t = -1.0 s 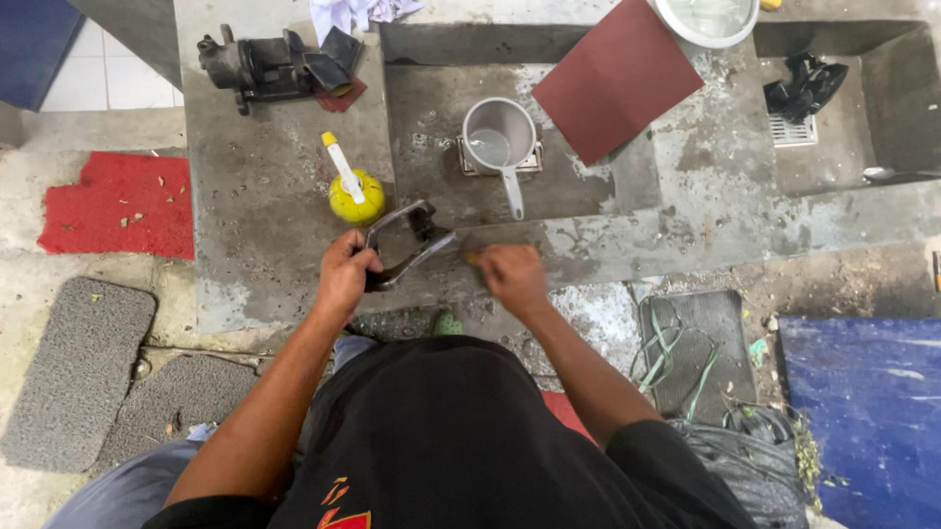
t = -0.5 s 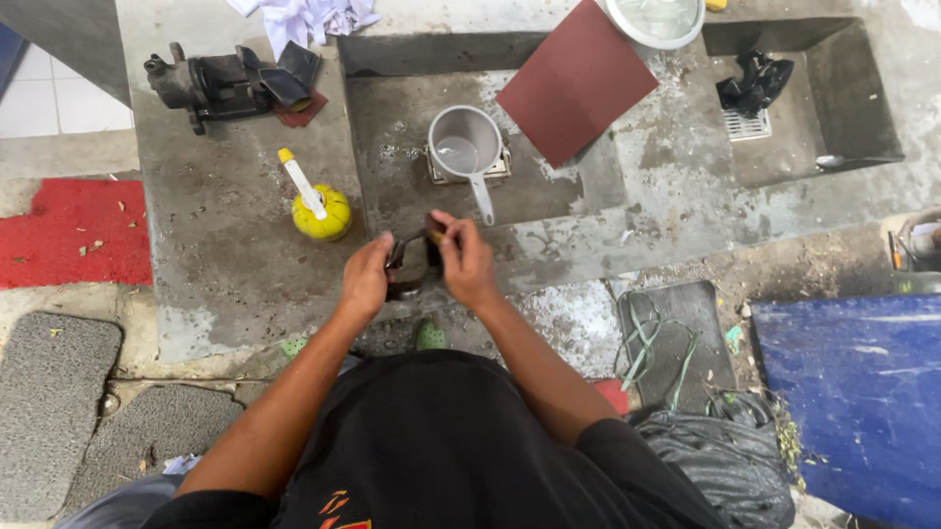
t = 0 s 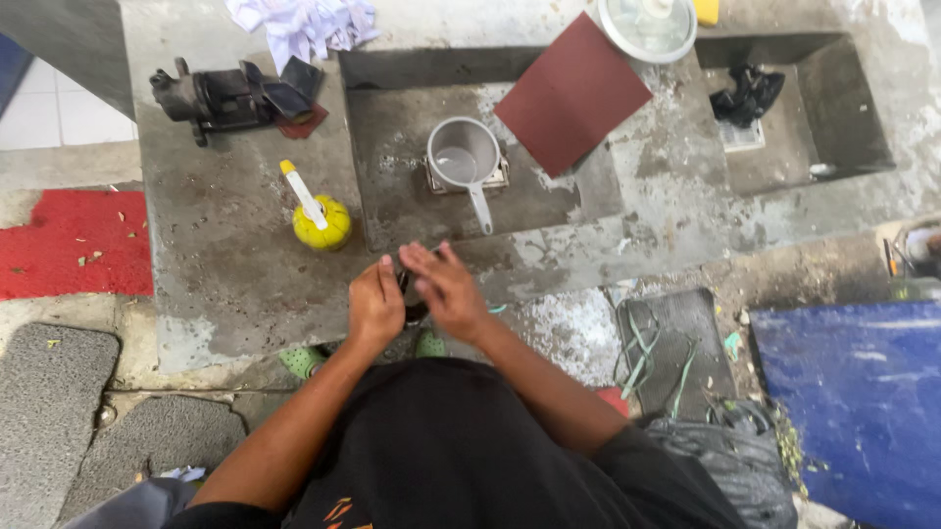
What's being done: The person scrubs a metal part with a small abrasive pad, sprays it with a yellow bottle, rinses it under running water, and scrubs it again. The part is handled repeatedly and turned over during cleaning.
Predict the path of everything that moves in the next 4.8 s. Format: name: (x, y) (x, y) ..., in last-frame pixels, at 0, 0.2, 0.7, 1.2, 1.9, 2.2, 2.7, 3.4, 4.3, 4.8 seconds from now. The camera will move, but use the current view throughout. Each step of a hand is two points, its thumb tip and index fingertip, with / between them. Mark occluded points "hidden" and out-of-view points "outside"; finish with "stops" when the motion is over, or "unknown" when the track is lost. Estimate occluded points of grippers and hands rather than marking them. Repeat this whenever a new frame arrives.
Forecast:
dark metal caliper bracket: (412, 294) (416, 296) (417, 294) (426, 282) (448, 269) (441, 264) (426, 266) (425, 274) (416, 281) (415, 284)
left hand: (388, 258)/(393, 279) (397, 262)/(403, 276) (395, 251)/(399, 273) (410, 232)/(408, 236) (434, 213)/(420, 214) (418, 206)/(408, 209) (404, 217)/(398, 226) (405, 227)/(402, 231) (396, 235)/(395, 229) (394, 249)/(396, 234)
right hand: (424, 275)/(414, 247) (432, 270)/(422, 248) (436, 270)/(427, 242) (445, 262)/(431, 240) (468, 250)/(456, 231) (457, 247)/(441, 238) (448, 253)/(439, 230) (447, 257)/(436, 233) stops

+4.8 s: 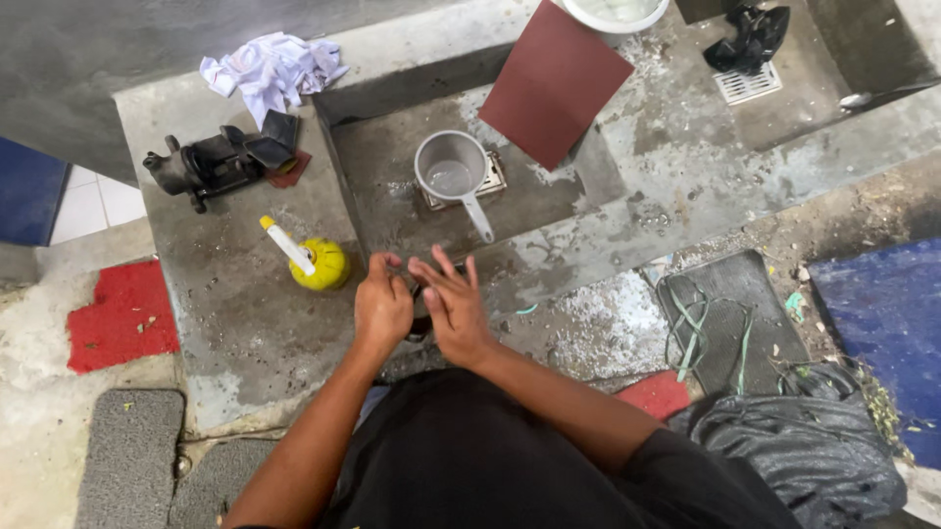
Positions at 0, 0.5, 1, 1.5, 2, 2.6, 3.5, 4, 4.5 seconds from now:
dark metal caliper bracket: (419, 307) (425, 300) (434, 298) (424, 301) stops

